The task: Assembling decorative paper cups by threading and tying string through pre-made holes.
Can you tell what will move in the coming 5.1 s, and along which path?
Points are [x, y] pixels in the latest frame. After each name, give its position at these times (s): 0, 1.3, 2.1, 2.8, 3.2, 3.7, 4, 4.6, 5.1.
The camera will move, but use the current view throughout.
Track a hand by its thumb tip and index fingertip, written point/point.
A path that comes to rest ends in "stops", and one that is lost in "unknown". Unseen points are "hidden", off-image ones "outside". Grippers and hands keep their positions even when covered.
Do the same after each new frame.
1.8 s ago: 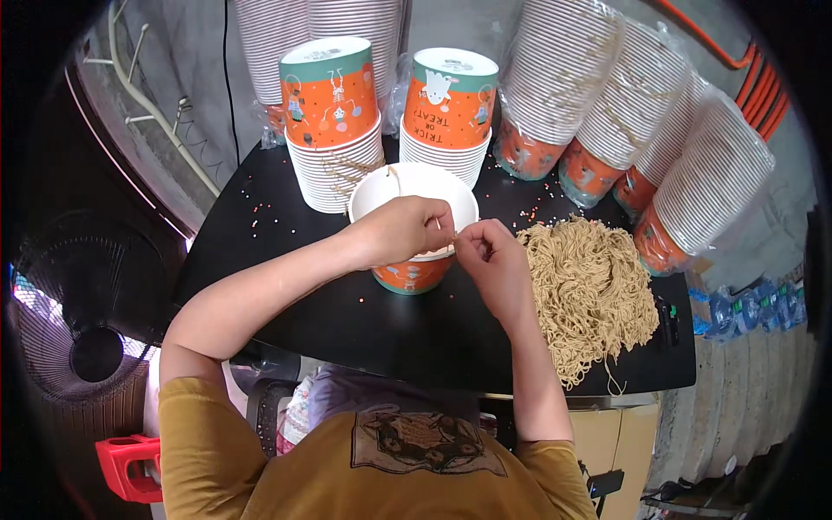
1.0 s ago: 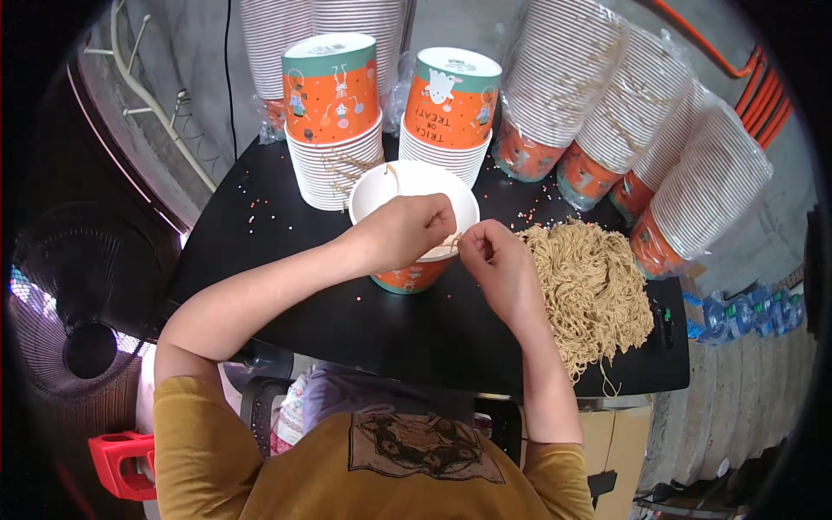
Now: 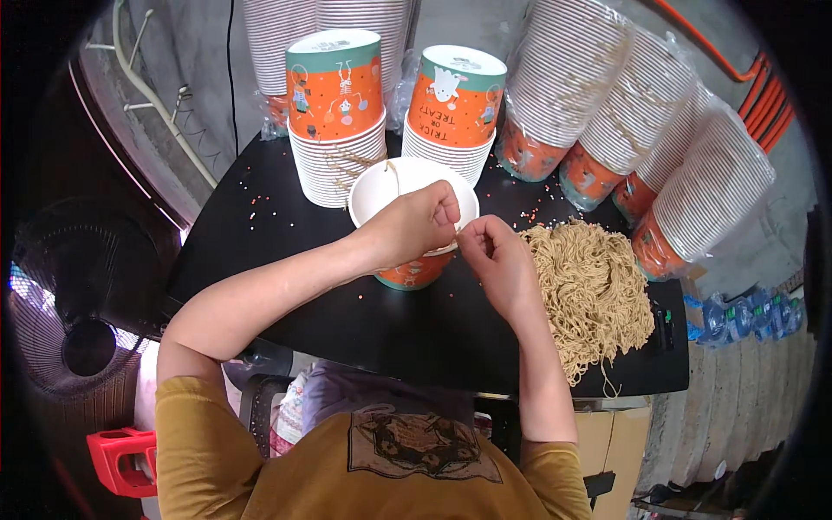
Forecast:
piece of tan twine: [454, 238] [449, 224] [456, 228] [461, 221] [454, 233] [454, 227] [455, 224] [452, 210] [457, 214]
left hand: [449, 236]/[448, 226] [446, 230]/[449, 217] [456, 240]/[454, 221] [450, 237]/[452, 222] [450, 231]/[453, 225] [449, 232]/[453, 217] [447, 234]/[454, 217] [452, 228]/[456, 210] [452, 227]/[456, 206]
right hand: [465, 243]/[469, 243] [460, 236]/[466, 230] [451, 221]/[472, 237] [473, 202]/[476, 215] [464, 251]/[471, 241] [463, 236]/[471, 230] [464, 235]/[471, 229] [462, 231]/[468, 227] [460, 232]/[468, 219]

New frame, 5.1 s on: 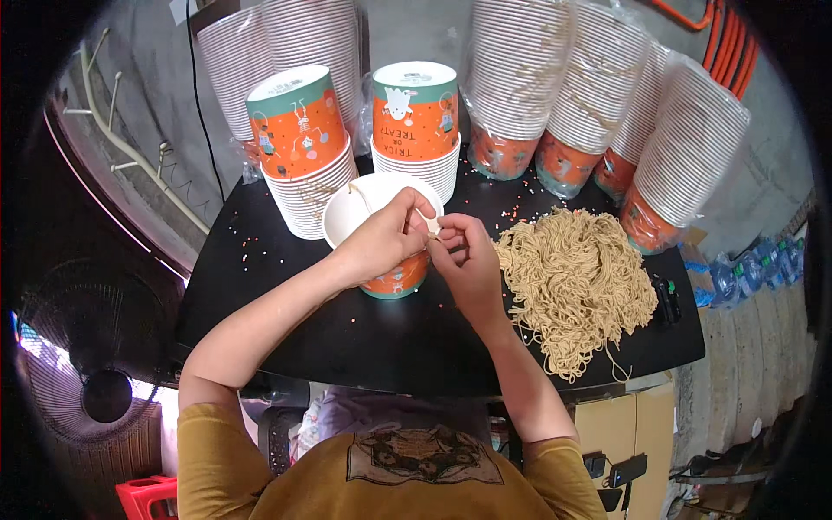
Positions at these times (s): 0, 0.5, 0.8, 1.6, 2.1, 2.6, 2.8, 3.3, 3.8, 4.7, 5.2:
piece of tan twine: [428, 225] [424, 235] [426, 238] [432, 239] [436, 242] [435, 241] [430, 242] [432, 242] [437, 241] stops
left hand: [425, 239]/[426, 218] [419, 237]/[418, 211] [420, 240]/[419, 215] [422, 239]/[421, 222] [428, 240]/[418, 238] [426, 239]/[417, 233] [424, 242]/[413, 238] [428, 239]/[423, 239] [431, 248]/[419, 244] [430, 237]/[425, 236] [428, 237]/[427, 234]
right hand: [433, 242]/[440, 228] [434, 243]/[440, 236] [437, 245]/[443, 235] [439, 251]/[447, 237] [444, 247]/[449, 239] stops

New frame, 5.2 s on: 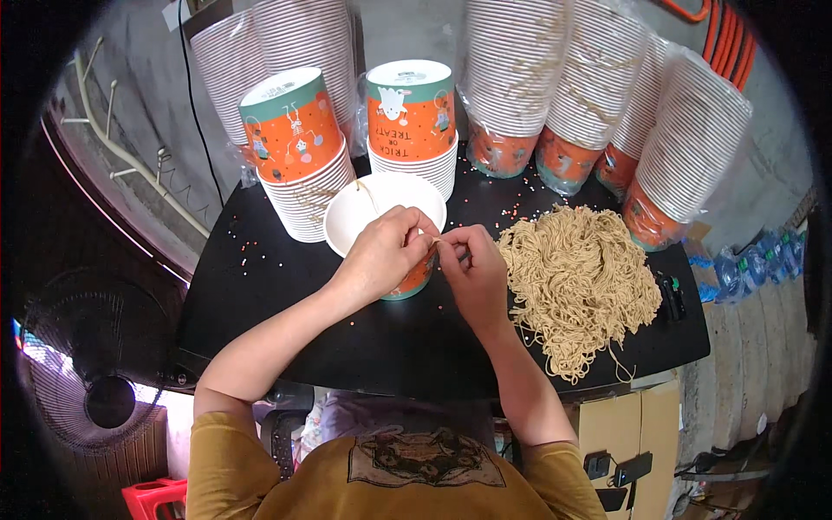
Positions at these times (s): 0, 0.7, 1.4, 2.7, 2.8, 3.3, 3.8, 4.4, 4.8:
orange Halloween paper cup: [389, 237] [390, 237] [392, 237] [400, 255] [399, 254] [400, 254] [402, 256] [402, 257] [396, 268]
piece of tan twine: [437, 240] [436, 242] [434, 244] [427, 223] [426, 221] [383, 271] [387, 270] [387, 270] [374, 239]
left hand: [424, 239]/[424, 236] [427, 239]/[423, 239] [420, 241]/[419, 245] [352, 273]/[358, 267] [352, 271]/[360, 262] [354, 275]/[366, 256] [351, 273]/[362, 265] [345, 253]/[361, 262] [338, 242]/[362, 255]
right hand: [443, 245]/[450, 243] [447, 243]/[453, 244] [446, 245]/[449, 244] [407, 272]/[393, 262] [400, 268]/[390, 264] [398, 247]/[398, 257] [398, 265]/[409, 272] [404, 263]/[409, 264] [381, 231]/[383, 235]

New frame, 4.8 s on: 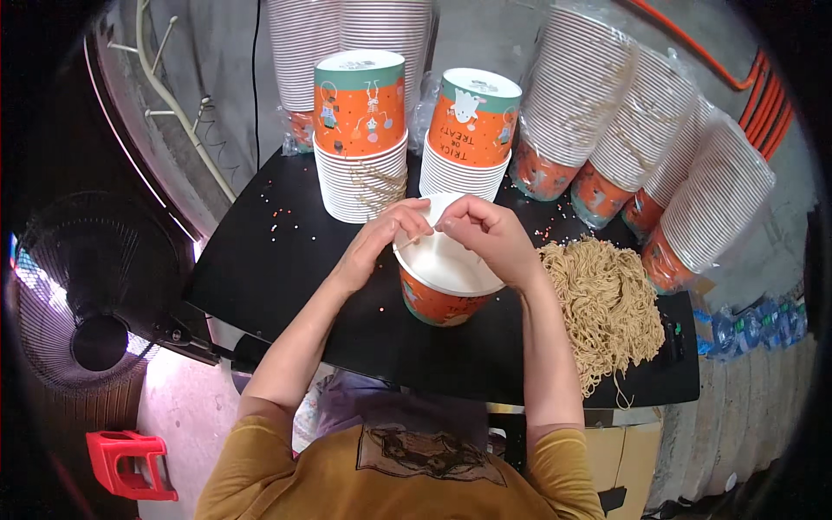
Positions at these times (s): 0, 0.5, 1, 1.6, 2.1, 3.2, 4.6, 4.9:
orange Halloween paper cup: [449, 261] [448, 258] [445, 258] [445, 249] [448, 251] [444, 243] [360, 76] [359, 91]
piece of tan twine: [433, 229] [434, 219] [434, 217] [432, 208] [443, 193] [452, 255] [409, 160] [409, 172]
left hand: [398, 224]/[413, 242] [413, 231]/[417, 244] [408, 236]/[409, 243] [396, 236]/[399, 236] [392, 232]/[389, 235] [392, 252]/[401, 236] [322, 82]/[316, 72] [325, 100]/[319, 87]
right hand: [444, 222]/[442, 227] [445, 218]/[444, 221] [445, 215]/[446, 213] [454, 204]/[455, 202] [466, 180]/[469, 184] [497, 271]/[498, 260] [416, 101]/[416, 117] [416, 114]/[406, 138]

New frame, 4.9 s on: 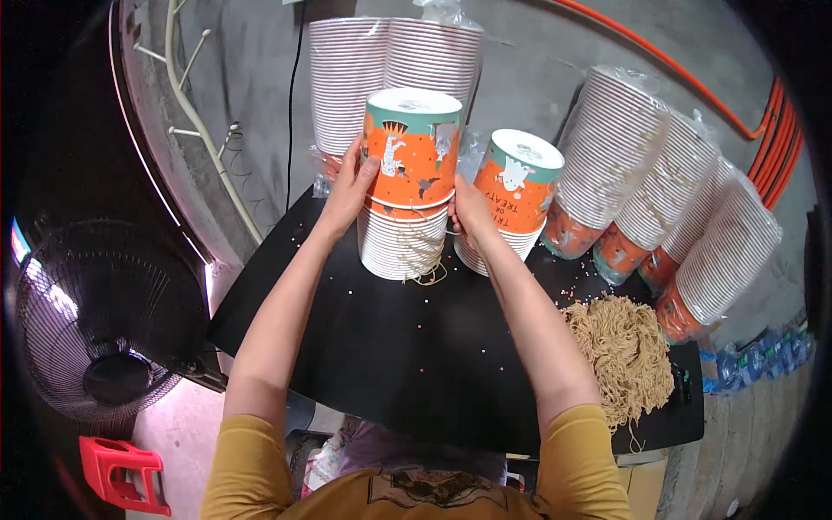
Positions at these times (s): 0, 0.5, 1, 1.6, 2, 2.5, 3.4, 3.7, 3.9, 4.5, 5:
orange Halloween paper cup: [517, 181] [517, 181] [517, 181] [515, 181] [532, 149] [543, 195] [494, 317] [500, 306] [506, 309] stops
piece of tan twine: [450, 233] [432, 238] hidden hidden hidden hidden hidden hidden hidden hidden hidden
piece of tan twine: hidden hidden hidden hidden hidden hidden hidden hidden hidden [631, 396] [666, 338]
left hand: [375, 154]/[364, 136] [366, 160]/[369, 146] [336, 186]/[334, 174] [486, 167]/[483, 164] [486, 146]/[487, 139] [488, 186]/[500, 163] [459, 302]/[466, 298] [463, 315]/[469, 310] [468, 322]/[473, 318] [462, 328]/[471, 319] [463, 329]/[477, 319]
right hand: [460, 173]/[448, 197] [453, 191]/[444, 203] [486, 235]/[485, 236] [509, 190]/[563, 168] [535, 156]/[578, 138] [571, 269]/[598, 237] [580, 272]/[572, 261] [655, 305]/[648, 299] [660, 377]/[659, 380] [635, 388]/[640, 389] [679, 310]/[675, 327]

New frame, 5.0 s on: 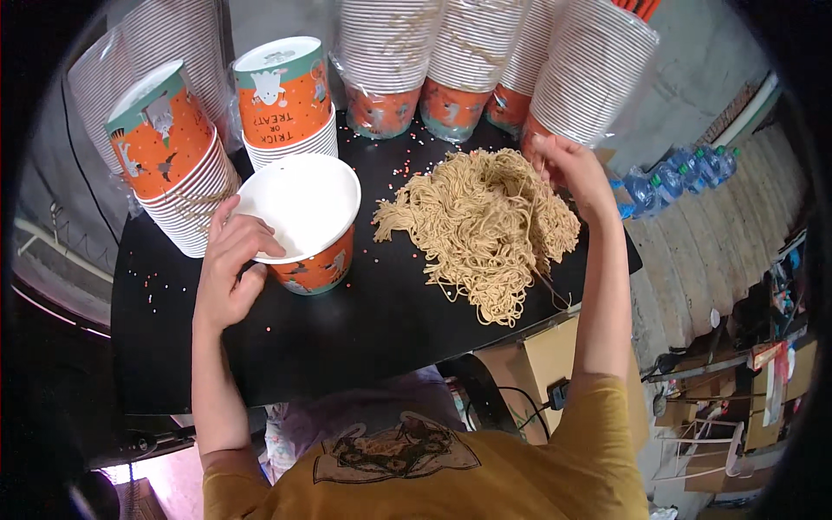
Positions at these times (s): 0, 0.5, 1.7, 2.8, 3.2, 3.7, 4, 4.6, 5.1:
piece of tan twine: [534, 175] [567, 82] [362, 343] [338, 324] [320, 308] [310, 316] [315, 316] [320, 314] [314, 309]
left hand: [260, 273]/[270, 255] [271, 263]/[278, 250] [324, 281]/[353, 289] [320, 300]/[306, 301] [303, 283]/[305, 309] [296, 278]/[306, 342] [307, 299]/[312, 334] [313, 300]/[313, 321] [295, 286]/[305, 309]
right hand: [537, 138]/[541, 159] outside/[567, 1] [387, 349]/[384, 343] [331, 299]/[331, 288] [327, 314]/[328, 305] [321, 318]/[324, 311] [325, 320]/[329, 312] [328, 312]/[332, 315] [325, 309]/[328, 312]

